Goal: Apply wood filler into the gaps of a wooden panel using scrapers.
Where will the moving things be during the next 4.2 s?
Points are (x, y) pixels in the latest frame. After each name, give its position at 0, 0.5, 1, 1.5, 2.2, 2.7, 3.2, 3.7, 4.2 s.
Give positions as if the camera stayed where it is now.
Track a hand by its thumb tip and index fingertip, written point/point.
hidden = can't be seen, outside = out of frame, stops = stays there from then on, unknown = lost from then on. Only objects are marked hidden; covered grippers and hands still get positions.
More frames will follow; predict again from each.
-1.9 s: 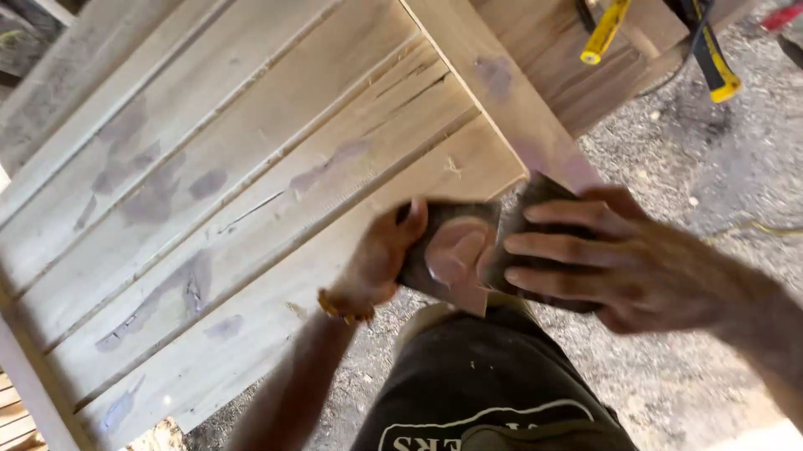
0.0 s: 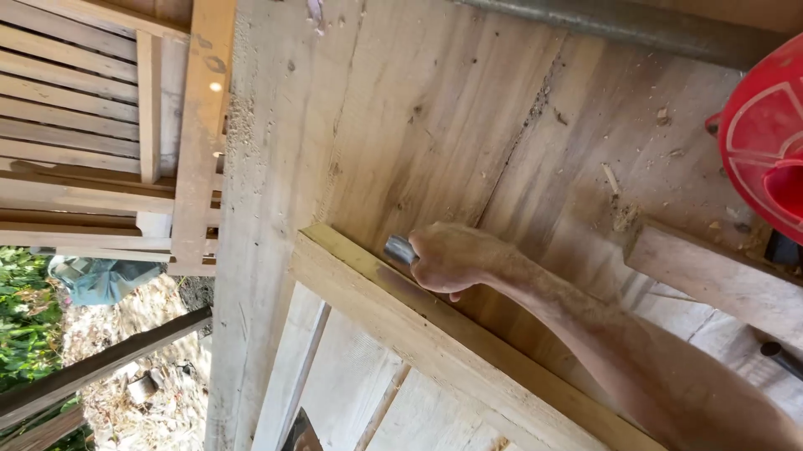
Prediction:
dark metal scraper: (401, 251) (473, 249) (597, 418) outside (292, 406) (271, 362) (279, 355) (329, 405) (304, 371)
right hand: (430, 267)/(430, 275) (487, 264)/(489, 252) outside/(596, 397) outside (309, 412)/(282, 404) (288, 371)/(261, 356) (291, 371)/(284, 354) (334, 417)/(325, 398) (323, 394)/(326, 390)

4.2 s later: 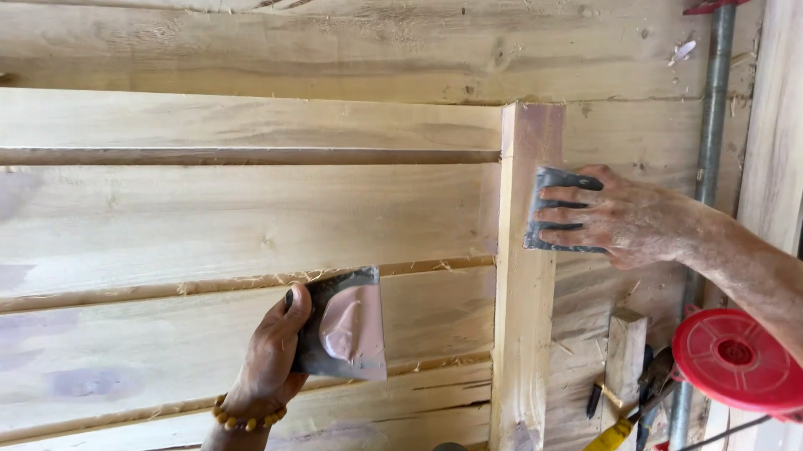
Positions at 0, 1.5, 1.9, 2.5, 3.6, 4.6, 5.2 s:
metal scraper with pink filler blob: (340, 324) (337, 357) (339, 357) (349, 376) (406, 442) outside outside
dark metal scraper: (565, 210) (539, 260) (550, 288) (537, 242) (551, 359) outside outside
left hand: (294, 283)/(333, 295) (282, 318)/(328, 330) (283, 319)/(328, 329) (293, 340)/(338, 346) (348, 414)/(387, 398) outside outside
right hand: (606, 255)/(534, 233) (585, 306)/(514, 287) (593, 330)/(526, 307) (555, 268)/(514, 239) (550, 379)/(520, 352) outside outside

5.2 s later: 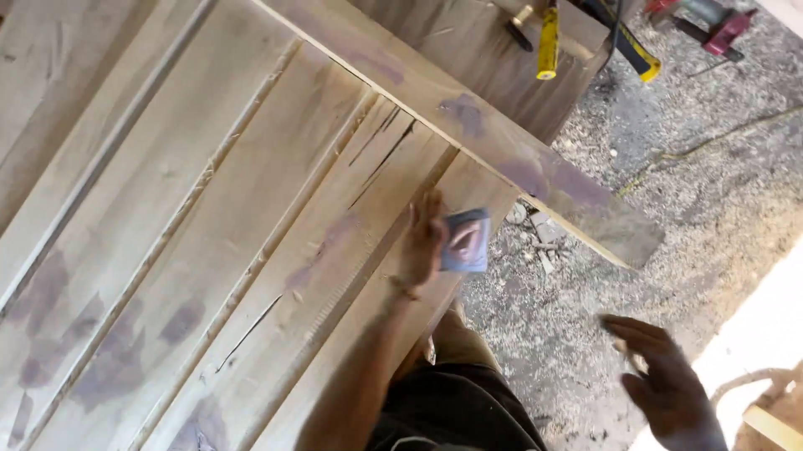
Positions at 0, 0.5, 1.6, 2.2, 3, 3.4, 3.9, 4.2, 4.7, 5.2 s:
metal scraper with pink filler blob: (463, 241) (455, 273) (451, 319) (261, 259) (276, 216) (277, 200) (158, 151) (168, 176) (188, 190) (197, 211)
dark metal scraper: (630, 353) (609, 279) (538, 334) (425, 193) (339, 187) (294, 192) (315, 100) (315, 78) (302, 102) (330, 84)
left hand: (397, 218)/(419, 205) (370, 231)/(394, 225) (427, 271)/(456, 281) (199, 238)/(247, 232) (233, 201)/(264, 200) (265, 154)/(295, 176) (97, 127)/(141, 128) (107, 153)/(157, 154) (132, 166)/(176, 166) (142, 188)/(183, 188)
right hand: (622, 375)/(610, 334) (647, 279)/(624, 249) (548, 372)/(516, 340) (409, 202)/(422, 177) (334, 199)/(332, 174) (310, 228)/(265, 210) (291, 117)/(316, 86) (279, 88)/(320, 64) (282, 102)/(309, 99) (294, 95)/(332, 70)

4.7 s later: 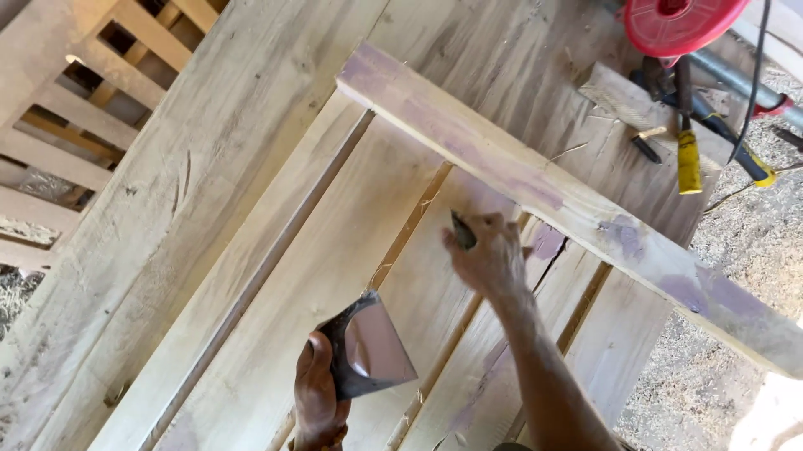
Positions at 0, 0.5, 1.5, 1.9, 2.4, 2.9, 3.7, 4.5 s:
metal scraper with pink filler blob: (368, 348) (366, 364) (520, 357) (522, 349) (442, 350) (438, 365) (460, 382) (548, 349)
dark metal scraper: (463, 231) (492, 210) (607, 358) (596, 371) (554, 251) (548, 241) (566, 258) (639, 363)
left hand: (312, 333)/(346, 319) (312, 349)/(342, 336) (468, 327)/(501, 318) (506, 315)/(520, 321) (402, 327)/(428, 316) (396, 343)/(422, 333) (419, 361)/(445, 351) (508, 317)/(531, 314)
right hand: (447, 235)/(464, 224) (454, 224)/(491, 194) (602, 390)/(587, 358) (608, 413)/(567, 384) (514, 271)/(551, 235) (523, 258)/(547, 229) (545, 275)/(566, 243) (648, 392)/(624, 354)

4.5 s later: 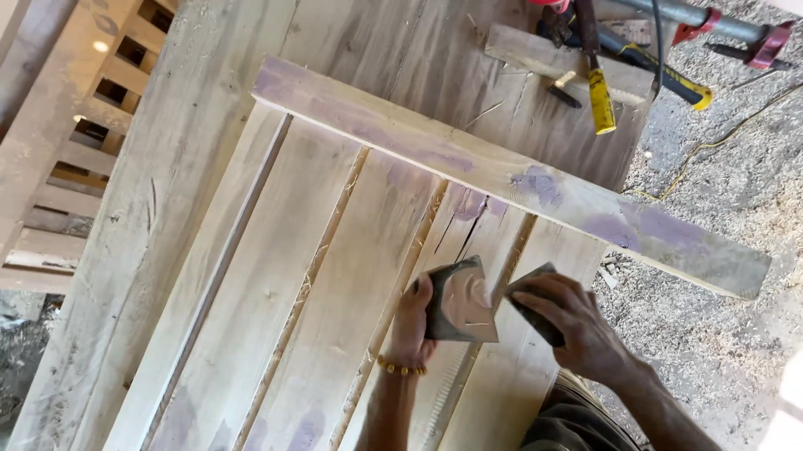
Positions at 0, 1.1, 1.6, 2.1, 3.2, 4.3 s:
metal scraper with pink filler blob: (459, 302) (403, 305) (461, 318) (460, 283) (406, 291) (387, 334)
dark metal scraper: (537, 303) (494, 246) (502, 330) (488, 322) (486, 244) (490, 294)
left hand: (417, 277)/(445, 272) (360, 286)/(389, 276) (421, 298)/(454, 293) (432, 263)/(459, 269) (364, 280)/(388, 297) (339, 340)/(366, 317)
right hand: (551, 330)/(517, 296) (477, 256)/(494, 232) (506, 345)/(479, 324) (524, 338)/(471, 328) (513, 257)/(479, 241) (508, 302)/(477, 279)

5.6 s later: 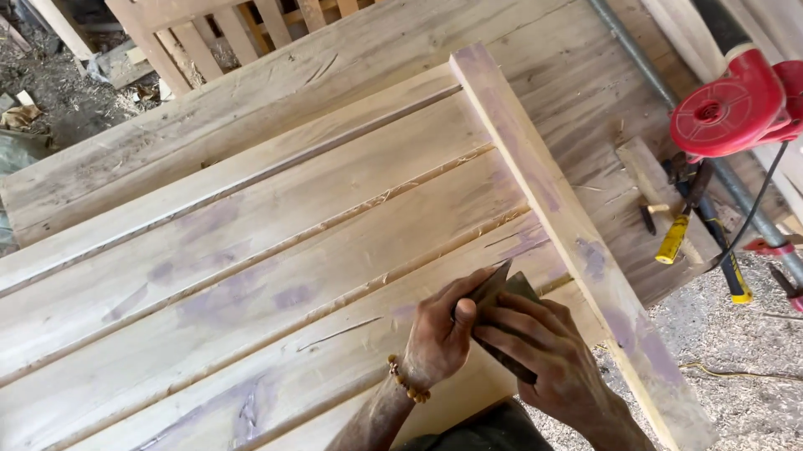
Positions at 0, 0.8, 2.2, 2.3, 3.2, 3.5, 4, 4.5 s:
metal scraper with pink filler blob: (486, 288) (466, 346) (458, 287) (460, 282) (440, 223) (428, 226) (427, 253) (417, 261)
dark metal scraper: (511, 326) (541, 342) (514, 292) (502, 298) (505, 279) (518, 254) (529, 271) (516, 254)
left hand: (472, 300)/(485, 270) (438, 315)/(460, 311) (421, 272)/(440, 276) (427, 263)/(452, 270) (422, 212)/(432, 211) (409, 211)/(420, 215) (406, 235)/(416, 253) (395, 243)/(407, 259)
right hand: (515, 354)/(482, 324) (548, 368)/(524, 334) (514, 307)/(488, 274) (512, 316)/(486, 287) (520, 301)/(497, 269) (534, 273)/(520, 241) (542, 282)/(529, 253) (533, 269)/(519, 239)

